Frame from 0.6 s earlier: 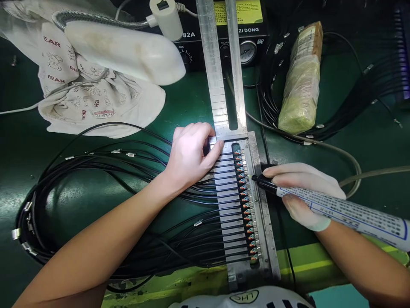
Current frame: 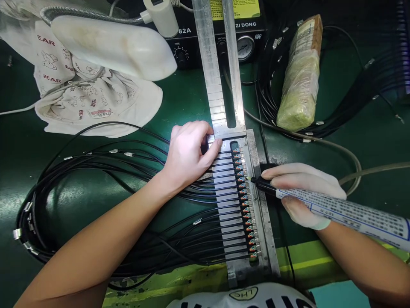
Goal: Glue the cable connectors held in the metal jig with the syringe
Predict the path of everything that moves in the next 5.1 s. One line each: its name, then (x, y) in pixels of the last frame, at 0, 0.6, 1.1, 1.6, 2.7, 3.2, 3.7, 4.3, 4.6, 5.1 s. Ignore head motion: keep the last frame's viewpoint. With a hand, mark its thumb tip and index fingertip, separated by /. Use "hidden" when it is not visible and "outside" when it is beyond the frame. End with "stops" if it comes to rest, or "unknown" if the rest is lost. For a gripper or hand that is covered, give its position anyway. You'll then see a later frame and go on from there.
glue syringe with white printed barrel and black tip: (336, 210) (348, 223) (338, 219) (342, 223) (340, 218) (340, 220) (347, 235) (347, 232) stops
right hand: (274, 195)/(271, 185) (286, 206)/(281, 193) (273, 205)/(271, 193) (277, 206)/(273, 196) (274, 204)/(272, 192) (274, 203)/(272, 191) (280, 218)/(276, 203) stops

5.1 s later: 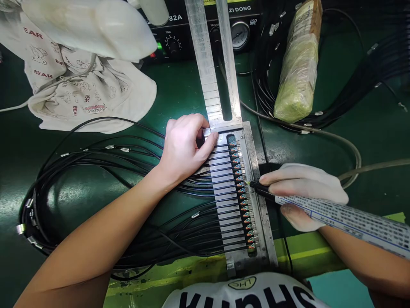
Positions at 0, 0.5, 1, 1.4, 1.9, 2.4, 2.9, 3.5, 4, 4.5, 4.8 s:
glue syringe with white printed barrel and black tip: (341, 217) (338, 213) (339, 215) (340, 214) (340, 217) (354, 210) (358, 172) (352, 197) (347, 229) stops
left hand: (214, 135)/(207, 136) (214, 135)/(207, 136) (214, 135)/(207, 136) (215, 134)/(207, 135) (216, 134)/(207, 136) (215, 133)/(208, 126) (224, 220)/(231, 199) (216, 217)/(229, 200) (226, 220)/(231, 198) stops
right hand: (273, 206)/(270, 193) (273, 203)/(269, 189) (273, 205)/(268, 190) (272, 204)/(268, 188) (272, 206)/(266, 193) (287, 200)/(279, 187) (330, 157)/(307, 166) (316, 184)/(296, 184) (283, 211)/(279, 197) (278, 215)/(276, 197) (279, 216)/(276, 198)

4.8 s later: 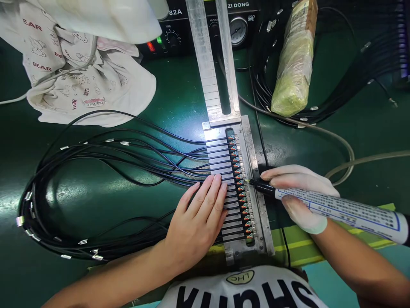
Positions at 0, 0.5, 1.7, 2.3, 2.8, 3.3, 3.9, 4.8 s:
glue syringe with white printed barrel and black tip: (334, 209) (334, 208) (332, 207) (329, 212) (332, 213) (342, 222) (334, 222) (336, 225)
left hand: (224, 209)/(229, 186) (225, 208)/(229, 186) (225, 208)/(229, 186) (225, 207)/(229, 186) (225, 208)/(229, 186) (226, 209)/(229, 188) (227, 215)/(235, 200) (227, 216)/(234, 201)
right hand: (275, 200)/(272, 183) (275, 201)/(272, 184) (272, 197)/(270, 180) (271, 195)/(269, 184) (272, 199)/(269, 189) (285, 209)/(277, 196) (274, 206)/(270, 196) (275, 208)/(271, 200)

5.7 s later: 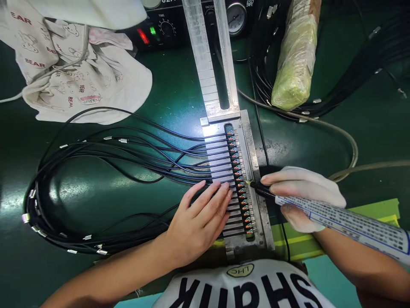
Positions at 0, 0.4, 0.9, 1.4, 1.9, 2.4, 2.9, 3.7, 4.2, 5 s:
glue syringe with white printed barrel and black tip: (340, 220) (337, 218) (337, 219) (337, 219) (338, 221) (339, 221) (341, 231) (341, 232) (341, 232) (339, 227)
right hand: (274, 205)/(272, 194) (272, 204)/(270, 191) (273, 204)/(270, 191) (274, 204)/(270, 191) (274, 206)/(270, 194) (274, 206)/(270, 194) (278, 213)/(273, 202) (277, 213)/(271, 203) (275, 220)/(272, 204) (275, 212)/(271, 201)

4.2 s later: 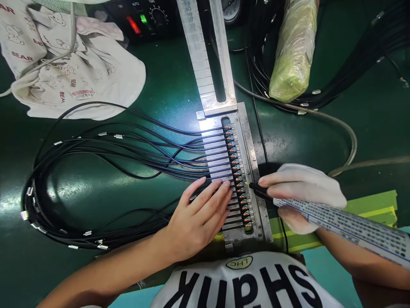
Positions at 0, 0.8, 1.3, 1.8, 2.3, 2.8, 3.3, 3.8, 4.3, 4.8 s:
glue syringe with white printed barrel and black tip: (337, 222) (335, 217) (335, 217) (345, 232) (338, 225) (339, 228) (339, 228) (337, 224) (338, 225) (339, 229)
left hand: (225, 208)/(235, 195) (225, 209)/(235, 194) (225, 209)/(235, 195) (226, 216)/(235, 205) stops
right hand: (272, 212)/(268, 197) (272, 204)/(268, 194) (269, 204)/(267, 192) (278, 218)/(273, 204) (273, 208)/(268, 202) (275, 209)/(268, 205) (275, 209)/(269, 203) (272, 212)/(268, 200) (273, 214)/(268, 202) (272, 215)/(268, 205)

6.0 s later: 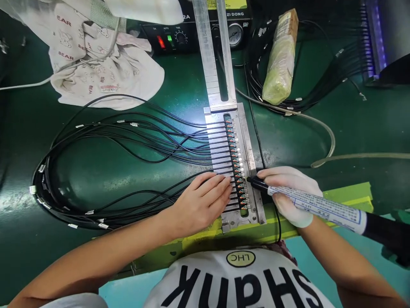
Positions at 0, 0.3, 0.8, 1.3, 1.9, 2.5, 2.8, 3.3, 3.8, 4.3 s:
glue syringe with white printed barrel and black tip: (314, 204) (311, 203) (309, 201) (312, 203) (311, 201) (310, 199) (308, 198) (308, 198) (308, 197) (311, 201)
right hand: (270, 195)/(267, 182) (266, 192)/(264, 181) (265, 192)/(263, 182) (269, 191)/(264, 184) (270, 190)/(263, 183) (267, 189)/(262, 181) (266, 189)/(262, 180) (266, 188)/(262, 180) (266, 187)/(262, 180) (268, 190)/(263, 183)

